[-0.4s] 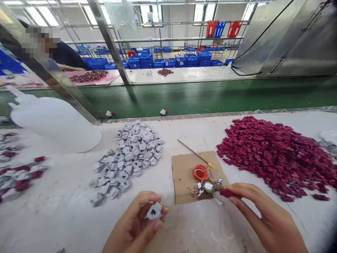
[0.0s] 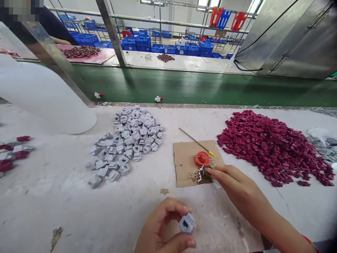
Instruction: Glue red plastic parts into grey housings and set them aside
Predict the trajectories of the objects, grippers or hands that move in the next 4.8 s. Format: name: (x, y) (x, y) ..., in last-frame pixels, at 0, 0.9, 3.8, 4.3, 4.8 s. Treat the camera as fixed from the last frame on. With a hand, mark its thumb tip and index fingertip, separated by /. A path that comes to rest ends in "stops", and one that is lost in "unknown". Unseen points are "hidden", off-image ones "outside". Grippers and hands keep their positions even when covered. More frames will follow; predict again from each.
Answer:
grey plastic housing: (187, 223) (187, 218) (164, 99) stops
red plastic part: (209, 171) (195, 223) hidden hidden hidden
red plastic part: hidden hidden (229, 187) (210, 171) (204, 210)
left hand: (196, 239)/(188, 214) (185, 220)/(187, 221) unknown
right hand: (219, 178)/(208, 171) (200, 231)/(197, 224) (234, 191)/(230, 185) (215, 175)/(209, 170) (211, 218)/(208, 212)

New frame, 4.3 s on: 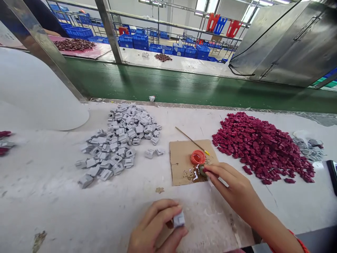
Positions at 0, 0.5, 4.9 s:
grey plastic housing: hidden (184, 216) (160, 98)
red plastic part: (205, 169) (199, 208) hidden
right hand: (211, 172)/(204, 168) (206, 215)/(204, 209) (210, 171)/(206, 169)

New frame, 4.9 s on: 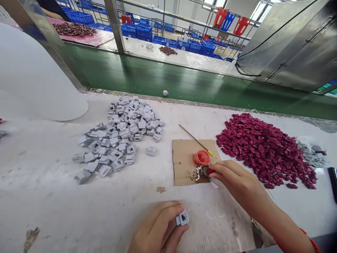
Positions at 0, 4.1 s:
grey plastic housing: (152, 150) (186, 230)
right hand: (214, 173)/(210, 171) (222, 179)/(211, 172)

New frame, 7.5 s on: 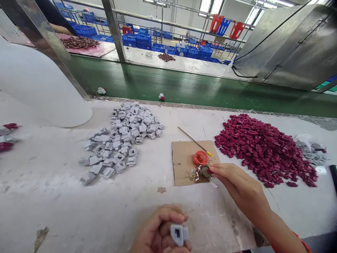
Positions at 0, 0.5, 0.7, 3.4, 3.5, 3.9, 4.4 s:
grey plastic housing: hidden (181, 215) (180, 211) (166, 91) stops
red plastic part: (210, 170) (211, 194) (193, 213) (170, 93) stops
red plastic part: hidden hidden hidden (232, 182) (229, 179) (223, 171) (208, 170)
right hand: (219, 174)/(209, 172) (218, 201)/(213, 192) (204, 222)/(199, 215) (233, 185)/(232, 178) (232, 181)/(230, 173) (228, 176)/(223, 170) (214, 174)/(207, 169)

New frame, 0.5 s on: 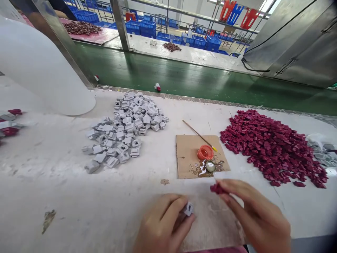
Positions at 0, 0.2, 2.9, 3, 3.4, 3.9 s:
grey plastic housing: (188, 209) (187, 205) (173, 79) stops
red plastic part: (216, 188) (198, 206) (177, 81) stops
red plastic part: hidden hidden (239, 178) (236, 174) (229, 167) (213, 165)
right hand: (223, 196)/(219, 187) (207, 215)/(202, 209) (240, 181)/(239, 173) (239, 177)/(238, 169) (234, 172)/(229, 166) (218, 169)/(212, 164)

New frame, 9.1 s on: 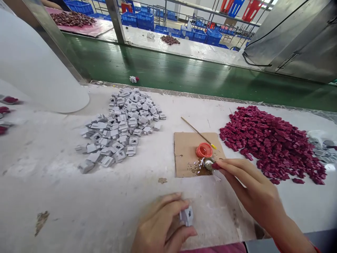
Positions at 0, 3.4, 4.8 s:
grey plastic housing: (186, 216) (163, 81) (163, 81)
red plastic part: (216, 165) (167, 83) (167, 83)
red plastic part: hidden (216, 164) (194, 217)
right hand: (227, 173)/(217, 166) (224, 168)/(215, 165) (197, 227)/(199, 225)

